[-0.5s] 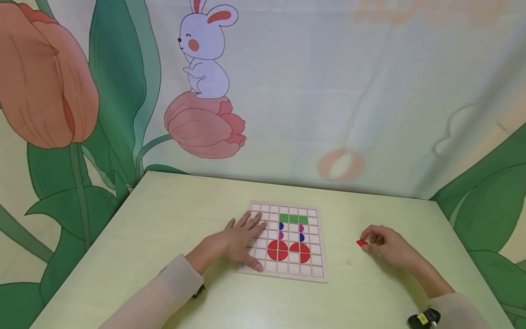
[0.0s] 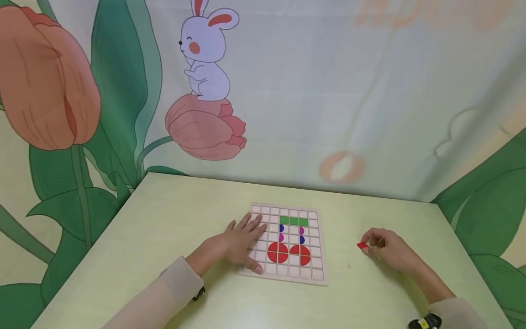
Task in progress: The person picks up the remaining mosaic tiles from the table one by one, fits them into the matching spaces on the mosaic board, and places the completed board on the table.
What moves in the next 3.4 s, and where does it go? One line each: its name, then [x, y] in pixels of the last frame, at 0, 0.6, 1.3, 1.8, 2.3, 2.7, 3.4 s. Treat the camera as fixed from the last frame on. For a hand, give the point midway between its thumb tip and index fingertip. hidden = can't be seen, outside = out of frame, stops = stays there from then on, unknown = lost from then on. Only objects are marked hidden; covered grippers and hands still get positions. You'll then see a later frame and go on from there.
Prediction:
red quarter-circle mosaic tile: [362, 246] [365, 243] [319, 241] [298, 251] [297, 257] stops
right hand: [354, 240] [355, 238] [314, 233] [293, 243] [291, 248] stops

